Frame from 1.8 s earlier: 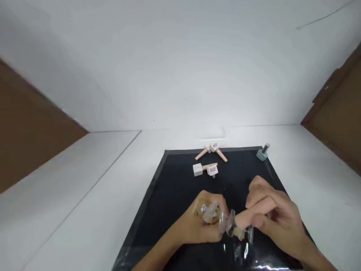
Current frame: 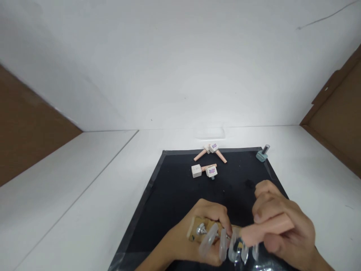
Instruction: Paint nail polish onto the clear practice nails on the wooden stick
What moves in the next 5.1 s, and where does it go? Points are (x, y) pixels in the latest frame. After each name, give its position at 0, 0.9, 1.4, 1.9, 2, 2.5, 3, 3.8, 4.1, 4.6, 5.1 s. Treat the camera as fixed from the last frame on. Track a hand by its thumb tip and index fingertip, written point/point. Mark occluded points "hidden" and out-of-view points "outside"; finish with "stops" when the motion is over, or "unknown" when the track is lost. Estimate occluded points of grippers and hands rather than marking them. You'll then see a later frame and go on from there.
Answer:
wooden stick with clear practice nails: (222, 234) (223, 230) (223, 228) (224, 228) (225, 231) (226, 237) (228, 236) (228, 233) (229, 235) (229, 233) (226, 232)
peach nail polish brush cap: (265, 230) (262, 214) (255, 215) (253, 218) (266, 200) (265, 221) (264, 227) (271, 229) (270, 232) (273, 228) (273, 224)
left hand: (235, 256)/(220, 247) (227, 252)/(223, 241) (226, 251)/(222, 238) (227, 249)/(220, 238) (231, 247)/(220, 236) (236, 230)/(222, 226) (236, 232)/(222, 225) (237, 231)/(223, 223) (238, 233)/(224, 224) (237, 231)/(225, 223) (226, 226)/(226, 223)
right hand: (265, 249)/(258, 228) (256, 222)/(254, 221) (248, 219)/(251, 227) (252, 224)/(250, 227) (266, 197)/(259, 199) (263, 226)/(253, 222) (264, 234)/(257, 233) (256, 228)/(261, 239) (256, 228)/(263, 239) (258, 223)/(265, 237) (256, 216)/(260, 231)

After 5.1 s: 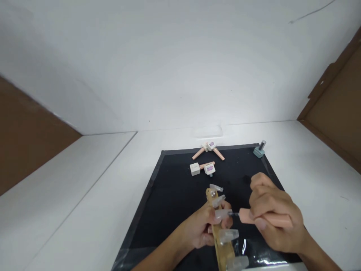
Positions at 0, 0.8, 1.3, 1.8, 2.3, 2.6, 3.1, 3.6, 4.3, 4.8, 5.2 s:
peach nail polish brush cap: (262, 218) (248, 217) (263, 211) (261, 209) (263, 182) (262, 212) (254, 213) (255, 206) (254, 212) (248, 205) (252, 200)
left hand: (220, 222)/(222, 220) (222, 214)/(218, 221) (217, 216)/(219, 220) (220, 220)/(221, 221) (231, 226)/(230, 225) (228, 222)/(227, 221) (230, 225)/(226, 226) (230, 224)/(226, 226) (229, 222)/(224, 226) (230, 224)/(224, 229) (232, 228)/(227, 227)
right hand: (247, 212)/(250, 226) (242, 212)/(242, 223) (251, 203)/(257, 217) (250, 199)/(257, 220) (258, 188)/(250, 188) (247, 224)/(256, 235) (238, 222)/(249, 231) (238, 209)/(247, 222) (234, 216)/(250, 230) (233, 208)/(253, 224) (236, 201)/(254, 218)

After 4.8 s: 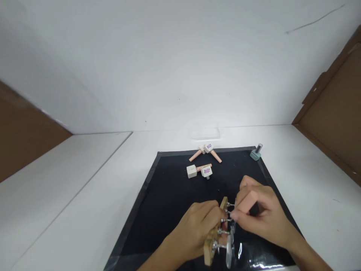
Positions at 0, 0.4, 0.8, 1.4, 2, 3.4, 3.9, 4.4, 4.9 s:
peach nail polish brush cap: (245, 204) (249, 199) (256, 197) (253, 208) (263, 207) (259, 218) (264, 220) (265, 221) (258, 221)
left hand: (228, 223)/(221, 229) (230, 226)/(224, 227) (227, 227)/(226, 229) (230, 236)/(225, 236) (228, 239)/(223, 240) (222, 221)/(218, 225) (221, 219)/(217, 225) (216, 214)/(211, 223) (217, 216)/(216, 222)
right hand: (231, 207)/(250, 222) (234, 200)/(251, 216) (238, 202)/(251, 215) (238, 219)/(251, 225) (252, 218)/(252, 222) (243, 218)/(246, 231) (249, 216)/(257, 231) (251, 220)/(253, 236) (256, 229)/(244, 233)

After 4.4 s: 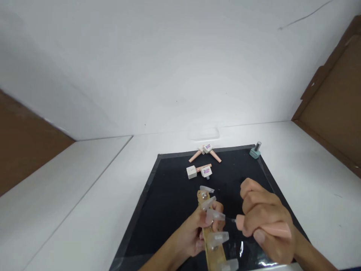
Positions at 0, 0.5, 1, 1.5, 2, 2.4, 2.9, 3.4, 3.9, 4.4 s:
wooden stick with clear practice nails: (211, 230) (214, 230) (217, 230) (214, 231) (218, 234) (219, 239) (215, 226) (214, 228) (216, 224) (217, 229)
peach nail polish brush cap: (261, 227) (254, 228) (253, 227) (263, 227) (256, 224) (259, 205) (252, 219) (253, 213) (251, 218) (260, 210)
left hand: (212, 219)/(209, 227) (214, 221)/(214, 226) (218, 222)/(218, 223) (216, 224)/(213, 229) (220, 228)/(218, 226) (227, 234)/(218, 234) (228, 230)/(218, 232) (224, 231)/(219, 235) (227, 229)/(219, 230) (226, 231)/(222, 233)
right hand: (247, 226)/(249, 242) (251, 237)/(239, 240) (243, 225)/(241, 239) (246, 222)/(250, 240) (242, 223)/(246, 241) (256, 205)/(248, 215) (234, 228)/(238, 238) (235, 210)/(242, 230) (238, 217)/(247, 238) (242, 210)/(254, 235)

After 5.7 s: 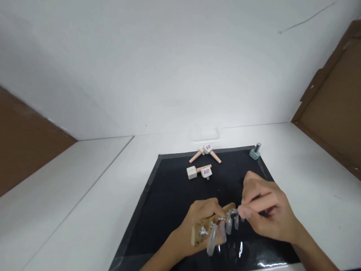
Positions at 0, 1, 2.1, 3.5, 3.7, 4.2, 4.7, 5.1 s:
wooden stick with clear practice nails: (216, 224) (220, 218) (224, 220) (225, 222) (224, 210) (226, 200) (236, 213) (232, 214)
peach nail polish brush cap: (257, 205) (252, 207) (250, 200) (256, 181) (257, 171) (248, 176) (257, 174) (259, 171)
left hand: (225, 225)/(220, 228) (228, 222)/(215, 226) (217, 222)/(213, 222) (229, 226)/(220, 227) (224, 200)/(215, 205) (229, 204)/(221, 187) (225, 214)/(218, 205) (219, 217)/(217, 206)
right hand: (240, 204)/(250, 227) (234, 206)/(245, 220) (235, 198)/(242, 208) (245, 179)/(246, 194) (245, 170)/(241, 177) (238, 181)/(238, 175) (251, 182)/(247, 177) (251, 176)/(247, 171)

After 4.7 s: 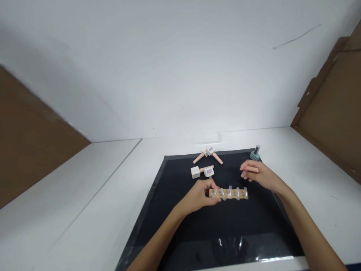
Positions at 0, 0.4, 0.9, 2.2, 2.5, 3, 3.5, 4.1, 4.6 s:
peach nail polish brush cap: (250, 169) (252, 166) (251, 167) (243, 185) (238, 192) (239, 188) (237, 188) (233, 188) (234, 185)
open white square nail polish bottle: (209, 172) (209, 172) (209, 172) (202, 174) (203, 175) (205, 175) (207, 177) (208, 178) (210, 180)
left hand: (222, 202)/(216, 195) (217, 206)/(216, 197) (195, 175)/(206, 171) (199, 176)/(203, 164) (199, 175)/(205, 163) (200, 173)/(207, 164) (199, 175)/(208, 167) (199, 177)/(208, 169) (206, 176)/(209, 170)
right hand: (245, 175)/(242, 172) (245, 171)/(242, 167) (245, 171)/(241, 167) (234, 187)/(237, 185) (230, 196)/(228, 190) (234, 189)/(231, 184) (231, 187)/(227, 185) (227, 187)/(218, 181) (229, 183)/(222, 186)

